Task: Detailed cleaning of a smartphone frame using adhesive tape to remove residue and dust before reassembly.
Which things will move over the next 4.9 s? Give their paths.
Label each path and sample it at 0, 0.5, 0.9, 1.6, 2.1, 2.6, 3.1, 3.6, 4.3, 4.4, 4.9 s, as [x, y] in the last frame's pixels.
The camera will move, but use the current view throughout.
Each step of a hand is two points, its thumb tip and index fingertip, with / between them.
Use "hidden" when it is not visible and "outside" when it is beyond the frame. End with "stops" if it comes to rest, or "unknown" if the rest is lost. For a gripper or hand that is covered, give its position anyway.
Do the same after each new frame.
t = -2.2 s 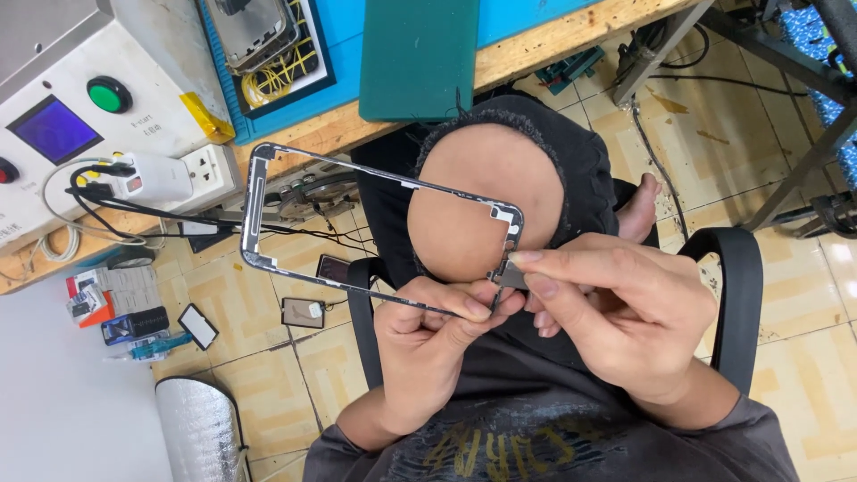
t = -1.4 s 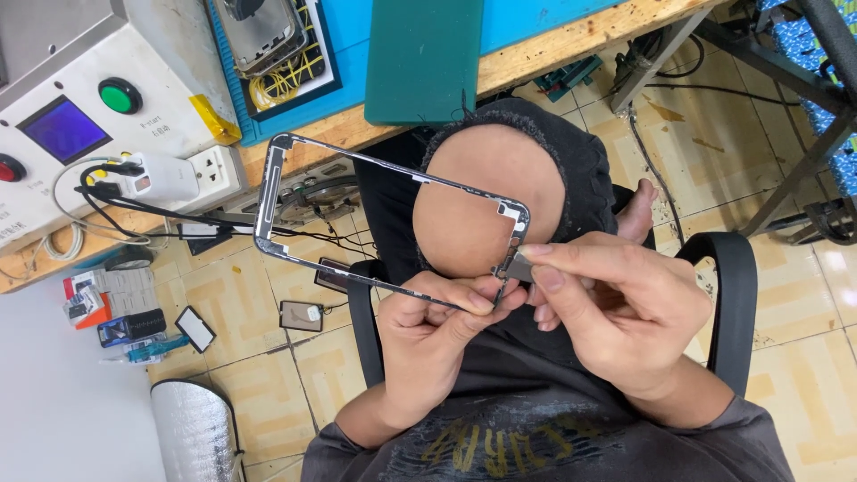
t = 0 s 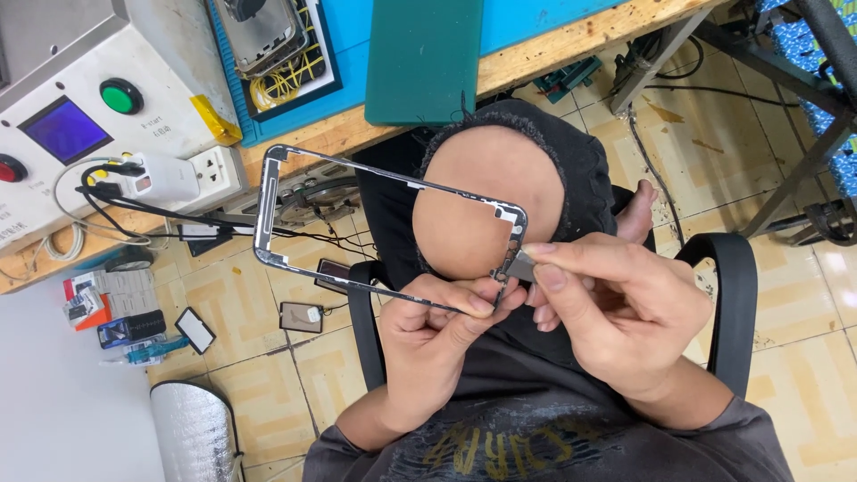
small metal razor blade: [521, 268] [517, 272] [512, 274] [508, 276] [504, 278] [508, 281] [507, 280] [511, 277] stops
right hand: [543, 266]/[539, 250] [535, 266]/[534, 254] [533, 270]/[531, 258] [533, 270]/[527, 259] [528, 278]/[522, 259] [528, 281]/[533, 266] [527, 280]/[529, 266] [534, 277]/[541, 265] stops

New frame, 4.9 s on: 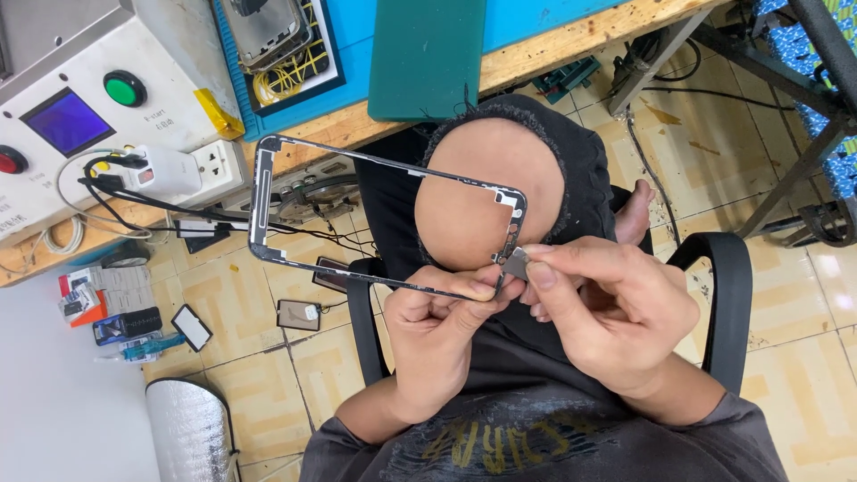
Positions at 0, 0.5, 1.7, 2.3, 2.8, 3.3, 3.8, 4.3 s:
black smartphone bezel frame: [387, 220] [384, 222] [391, 241] [385, 249] [388, 246] [387, 240] stops

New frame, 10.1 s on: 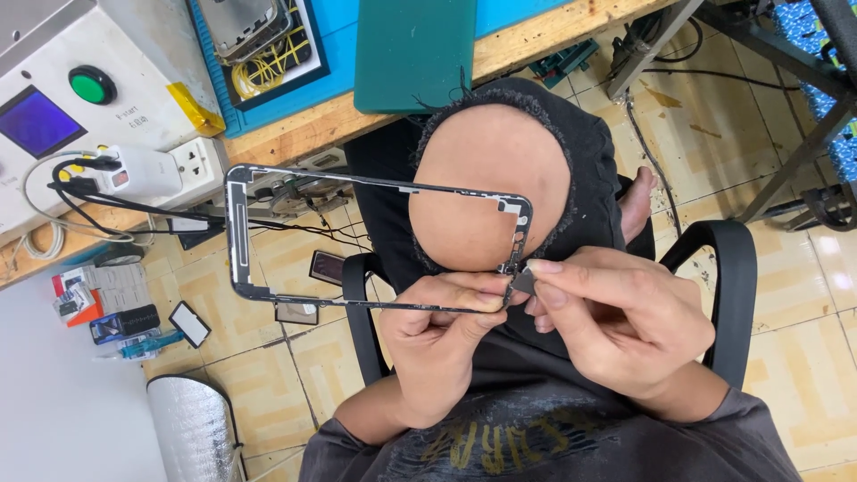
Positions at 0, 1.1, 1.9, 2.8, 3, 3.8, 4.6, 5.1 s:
black smartphone bezel frame: [378, 241] [375, 240] [379, 247] [364, 320] [351, 369] [439, 297] [389, 252] [375, 282]
small metal razor blade: [524, 281] [517, 290] [555, 283] [521, 322] [533, 375] [587, 276] [693, 159] [644, 252]
left hand: [498, 314]/[490, 305] [497, 307]/[488, 303] [497, 312]/[487, 308] [536, 384]/[506, 332] [521, 389]/[515, 395] [571, 351]/[538, 339] [511, 323]/[517, 313] [517, 343]/[515, 329]
right hand: [540, 278]/[547, 264] [529, 288]/[534, 270] [578, 283]/[580, 262] [530, 371]/[529, 353] [542, 427]/[547, 421] [606, 280]/[596, 289] [698, 222]/[680, 165] [631, 270]/[636, 216]

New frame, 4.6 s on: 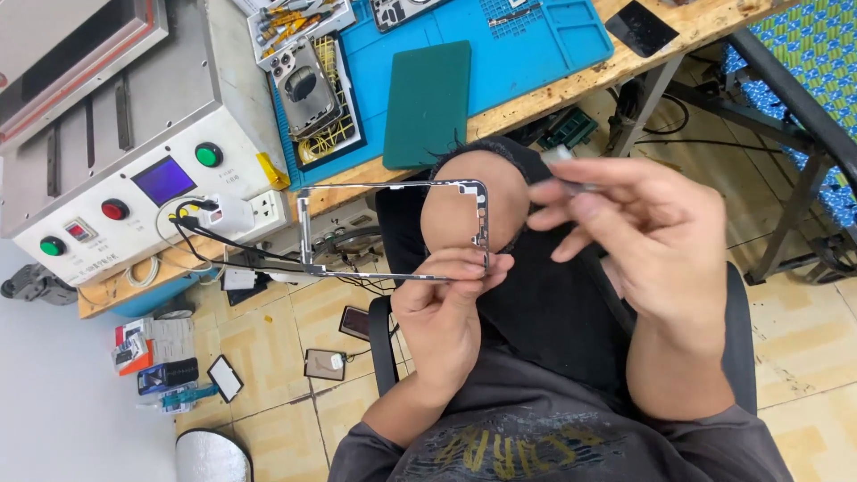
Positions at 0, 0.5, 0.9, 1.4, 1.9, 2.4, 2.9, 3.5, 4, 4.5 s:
black smartphone bezel frame: [394, 230] [385, 250] [392, 244] [393, 244] [395, 238] stops
small metal razor blade: [560, 162] [550, 224] [505, 245] [506, 250] [506, 246] stops
right hand: [571, 198]/[555, 166] [548, 239]/[540, 200] [515, 244]/[514, 220] [521, 250]/[520, 235] [525, 244]/[521, 232] [522, 244]/[518, 227] stops

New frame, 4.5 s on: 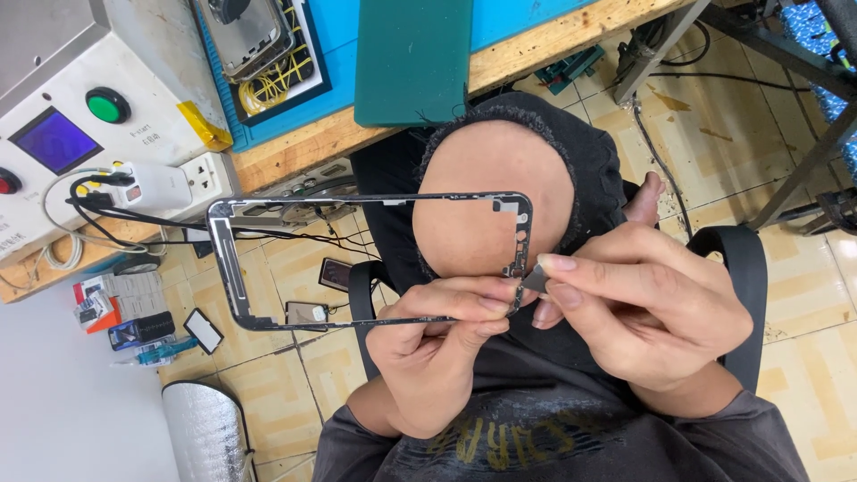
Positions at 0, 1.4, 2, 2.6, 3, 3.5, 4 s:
black smartphone bezel frame: [372, 261] [367, 279] stops

